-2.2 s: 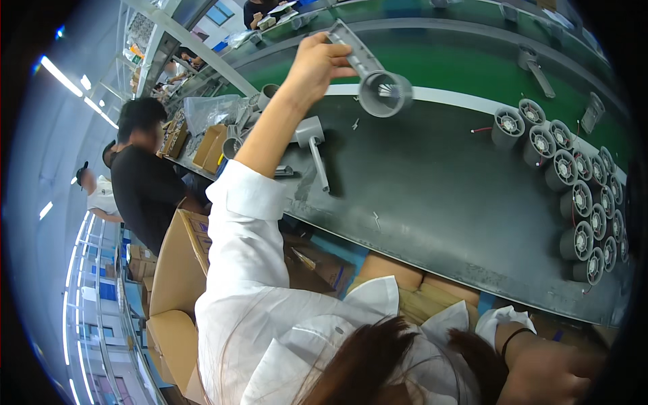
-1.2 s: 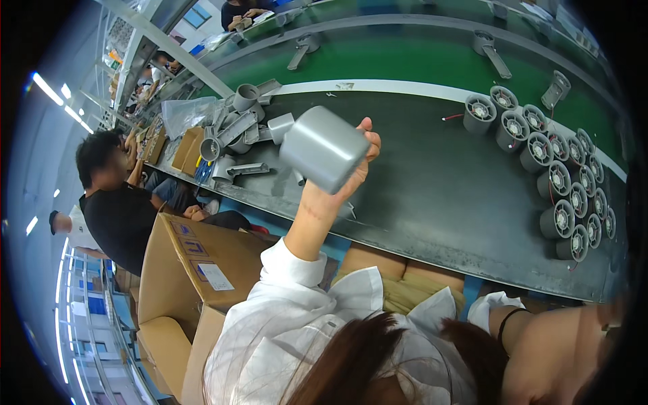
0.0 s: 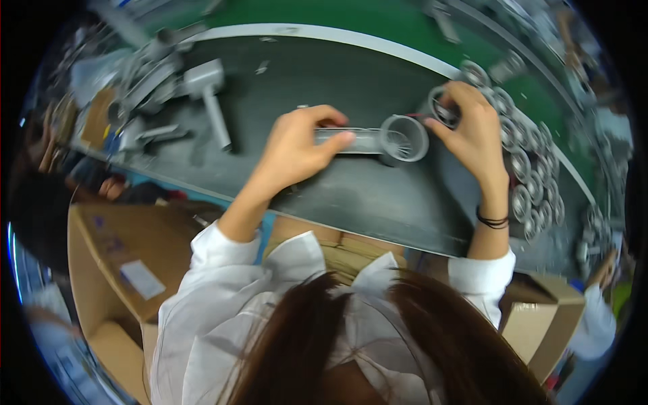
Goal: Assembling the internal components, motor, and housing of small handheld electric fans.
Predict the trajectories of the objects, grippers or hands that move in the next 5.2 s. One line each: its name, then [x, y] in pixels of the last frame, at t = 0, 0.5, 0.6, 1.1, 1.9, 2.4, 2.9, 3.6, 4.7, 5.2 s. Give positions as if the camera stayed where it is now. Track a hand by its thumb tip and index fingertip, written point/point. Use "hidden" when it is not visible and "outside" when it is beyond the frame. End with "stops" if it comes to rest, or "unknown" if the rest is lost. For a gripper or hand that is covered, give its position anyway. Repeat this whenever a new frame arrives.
gray fan housing with handle: [385, 141] [396, 147] [394, 132] [394, 132] [394, 132] [394, 132] [391, 148] [356, 138] [341, 132] [357, 167]
round gray fan motor unit with red wire: [442, 107] [456, 146] [450, 151] [447, 151] [444, 142] [431, 154] [450, 136] [406, 136] [403, 126] [404, 148]
left hand: [347, 136]/[341, 121] [402, 165]/[410, 139] [402, 164]/[408, 150] [390, 157]/[386, 166] [376, 154]/[372, 179] [372, 154]/[360, 164] [363, 169]/[368, 136] [352, 166]/[357, 140] [352, 162]/[352, 145] [371, 175]/[373, 156]
right hand: [437, 122]/[449, 97] [441, 159]/[465, 140] [431, 164]/[458, 142] [405, 186]/[460, 125] [410, 186]/[444, 134] [395, 186]/[413, 146] [429, 163]/[440, 132] [383, 175]/[401, 147] [379, 175]/[396, 152] [404, 182]/[411, 154]

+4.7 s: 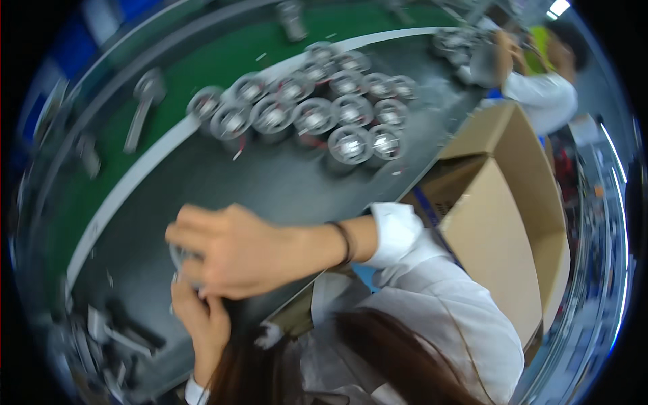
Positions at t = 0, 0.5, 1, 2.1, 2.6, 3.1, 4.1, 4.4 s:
gray fan housing with handle: [180, 275] [212, 285] [218, 276] stops
round gray fan motor unit with red wire: [184, 253] [205, 264] [200, 252] [208, 254] [208, 265] [226, 260] [219, 268] [218, 267]
left hand: [207, 284]/[196, 271] [223, 282]/[208, 271] [209, 280]/[204, 277] [209, 280]/[207, 278] [217, 281]/[208, 282] [214, 286]/[206, 287] [210, 297]/[206, 295] [211, 291]/[206, 290]
right hand: [218, 289]/[206, 265] [234, 277]/[210, 261] [233, 263]/[211, 250] [239, 262]/[216, 253] [225, 273]/[192, 244] [245, 275]/[201, 247] [239, 294]/[199, 257] [237, 294]/[197, 254]

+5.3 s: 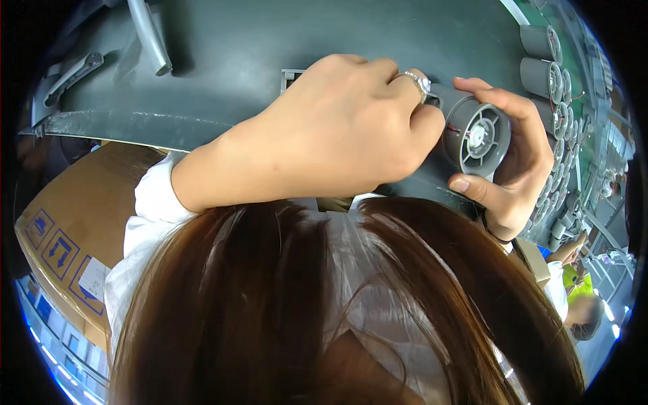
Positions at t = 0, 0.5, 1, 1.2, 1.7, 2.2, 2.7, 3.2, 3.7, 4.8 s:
gray fan housing with handle: [441, 109] [442, 98] [436, 91] [429, 95] [421, 104] [419, 108] [424, 110] [431, 116] [426, 118] [598, 106]
round gray fan motor unit with red wire: [478, 137] [468, 157] [468, 146] [464, 133] [459, 123] [459, 123] [461, 125] [468, 129] [465, 129] [603, 109]
left hand: [379, 120]/[392, 114] [387, 109]/[383, 103] [384, 112]/[379, 104] [378, 114]/[378, 107] [381, 116]/[385, 106] [372, 112]/[376, 105] [363, 108]/[354, 105] [360, 105]/[354, 98] [353, 106]/[349, 99] [313, 18]/[284, 25]
right hand: [447, 183]/[477, 87] [432, 184]/[533, 106] [433, 183]/[511, 101] [431, 169]/[484, 85] [434, 164]/[469, 80] [432, 162]/[467, 80] [424, 155]/[462, 73] [423, 154]/[452, 71] [423, 153]/[451, 72] [430, 126]/[472, 70]

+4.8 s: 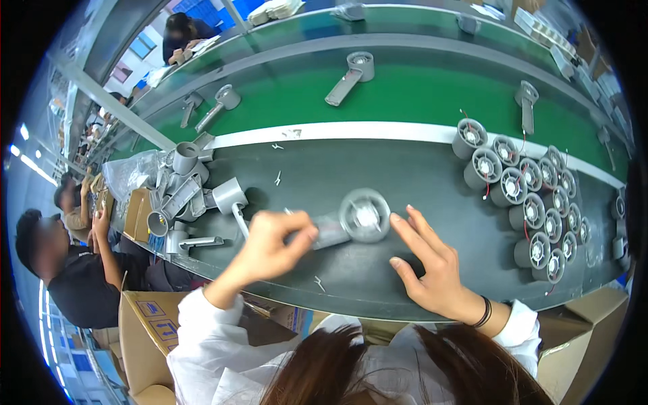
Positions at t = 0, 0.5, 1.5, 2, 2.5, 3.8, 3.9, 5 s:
gray fan housing with handle: [344, 226] [296, 70] [268, 95] stops
round gray fan motor unit with red wire: [364, 215] [300, 62] [273, 86] stops
gray fan housing with handle: [233, 202] [237, 200] [244, 195] [374, 245] [413, 233] [389, 230] [391, 230] [406, 242]
round gray fan motor unit with red wire: [483, 169] [483, 169] [483, 169] [483, 169] [483, 169] [451, 202] [452, 203] [465, 199]
left hand: [315, 232]/[306, 237] [292, 79]/[285, 79] [227, 205]/[255, 182] [372, 238]/[386, 234] [436, 274]/[409, 183] [394, 258]/[422, 226] [395, 257]/[424, 224] [412, 261]/[424, 202]
right hand: [396, 264]/[397, 221] [413, 236]/[416, 212] [418, 233]/[419, 211] [394, 285]/[382, 212] [399, 246]/[443, 194] [451, 220]/[443, 179] [452, 222]/[442, 182] [460, 220]/[464, 176]

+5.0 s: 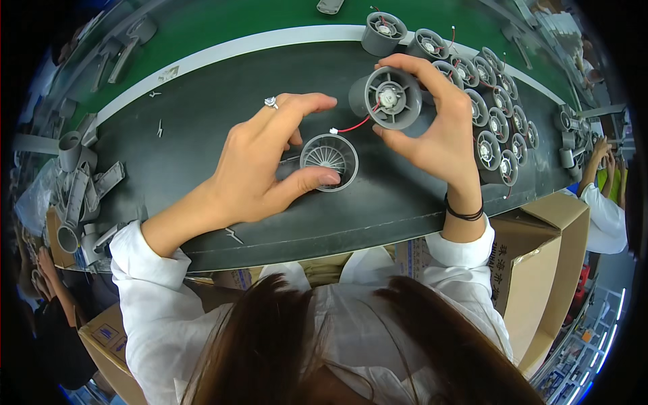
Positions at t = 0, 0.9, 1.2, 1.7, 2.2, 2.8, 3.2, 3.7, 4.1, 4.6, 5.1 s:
gray fan housing with handle: [319, 163] [314, 176] [314, 176] [314, 176] [314, 176] [314, 176] [314, 176] [300, 169] [310, 168] [314, 165] [314, 163]
round gray fan motor unit with red wire: [388, 98] [378, 136] [373, 127] [369, 123] [366, 129] [356, 149] [380, 129] [362, 143] [367, 150] [367, 154] [376, 138]
left hand: [334, 184]/[333, 106] [316, 159]/[314, 165] [315, 163]/[304, 174] [309, 158]/[298, 174] [300, 158]/[283, 176] [286, 156]/[283, 167] [277, 184]/[288, 124] [278, 177]/[269, 170] [290, 189]/[291, 156] [307, 186]/[295, 156] [313, 177]/[296, 156]
right hand: [386, 124]/[383, 69] [359, 159]/[384, 87] [355, 162]/[372, 115] [358, 162]/[371, 125] [352, 162]/[374, 108] [335, 182]/[327, 150] [358, 159]/[352, 123] [364, 161]/[347, 144] [373, 167]/[347, 149] [372, 175]/[341, 155] [369, 168]/[351, 138]

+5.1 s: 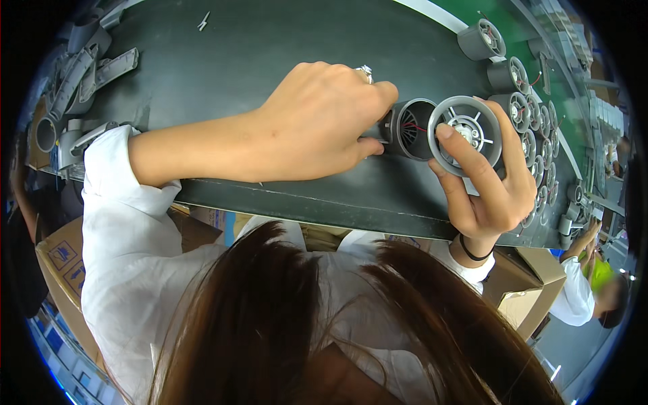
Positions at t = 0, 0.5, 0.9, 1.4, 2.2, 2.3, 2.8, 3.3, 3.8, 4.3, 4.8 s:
gray fan housing with handle: [399, 130] [399, 128] [397, 130] [398, 133] [388, 137] [390, 139] [389, 132] [384, 131] [379, 129] stops
round gray fan motor unit with red wire: [464, 136] [452, 130] [444, 129] [439, 110] [428, 120] [430, 122] [430, 102] [419, 106] [412, 110] [412, 120] [408, 127]
left hand: [371, 141]/[365, 111] [381, 138]/[374, 122] [378, 131]/[375, 126] [376, 129]/[372, 109] [367, 134]/[369, 108] [367, 133]/[368, 110] [368, 120]/[360, 101] [363, 118]/[353, 102] [358, 121]/[347, 107] stops
right hand: [439, 159]/[449, 125] [434, 159]/[440, 123] [428, 156]/[432, 123] [426, 147]/[444, 110] [419, 158]/[452, 136] [420, 162]/[452, 138] [418, 136]/[450, 120] [411, 142]/[435, 124] [409, 150]/[425, 130] [385, 163]/[429, 93] [388, 155]/[404, 84]

